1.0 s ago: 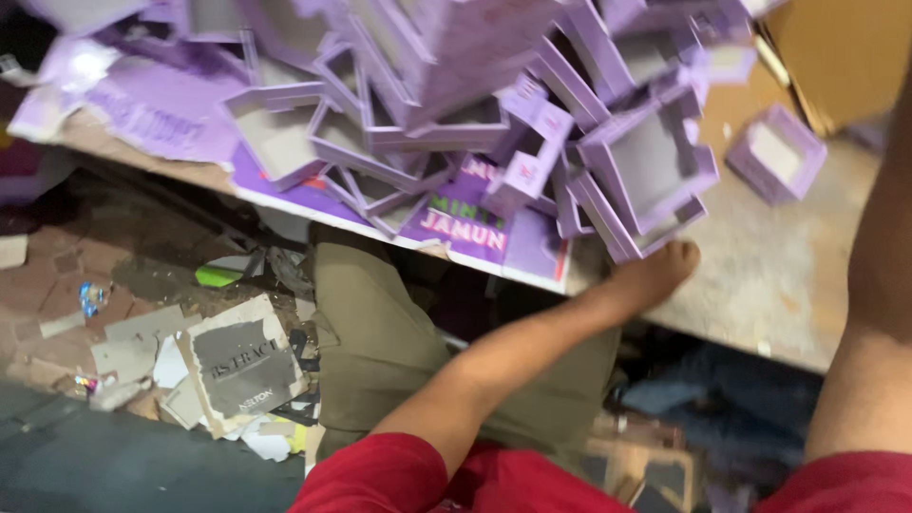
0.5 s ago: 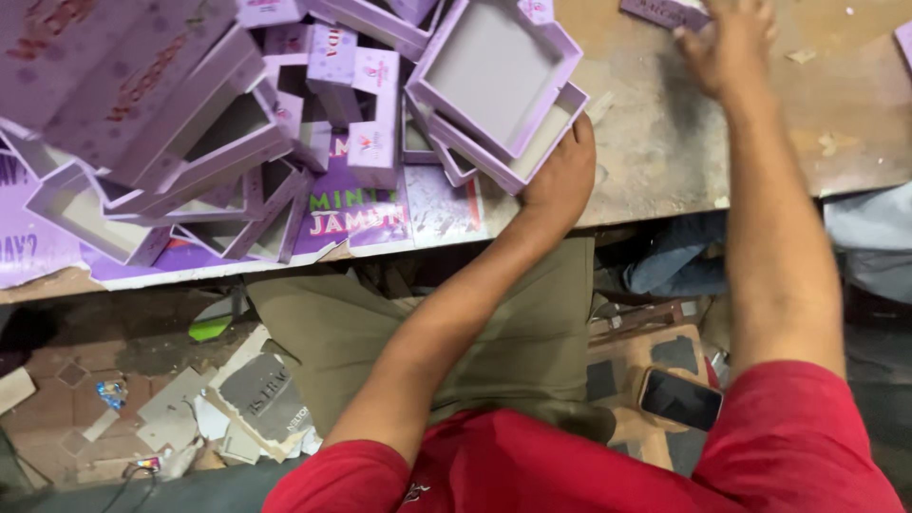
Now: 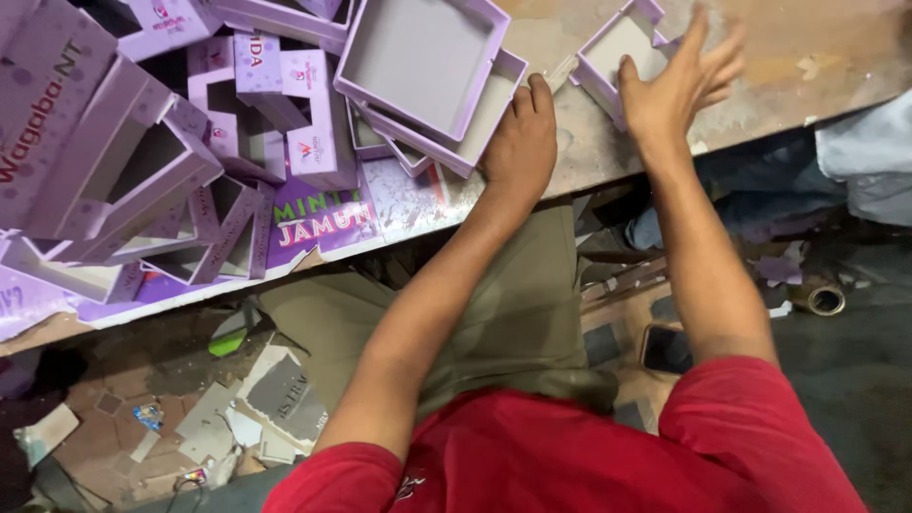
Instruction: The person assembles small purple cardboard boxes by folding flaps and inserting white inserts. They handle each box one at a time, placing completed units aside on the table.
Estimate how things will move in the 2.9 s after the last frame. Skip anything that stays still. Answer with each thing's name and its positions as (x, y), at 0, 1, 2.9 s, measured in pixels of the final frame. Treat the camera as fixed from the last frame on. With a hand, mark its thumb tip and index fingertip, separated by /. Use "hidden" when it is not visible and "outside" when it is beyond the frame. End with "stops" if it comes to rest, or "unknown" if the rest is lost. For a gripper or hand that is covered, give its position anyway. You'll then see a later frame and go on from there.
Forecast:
small purple cardboard box: (627, 60) (606, 61) hidden
small pale flat folding tool: (561, 71) (573, 80) (564, 152)
left hand: (534, 112)/(528, 74) (538, 106)/(539, 72) (559, 174)/(566, 133)
right hand: (627, 66)/(704, 9) (635, 90)/(672, 54) unknown

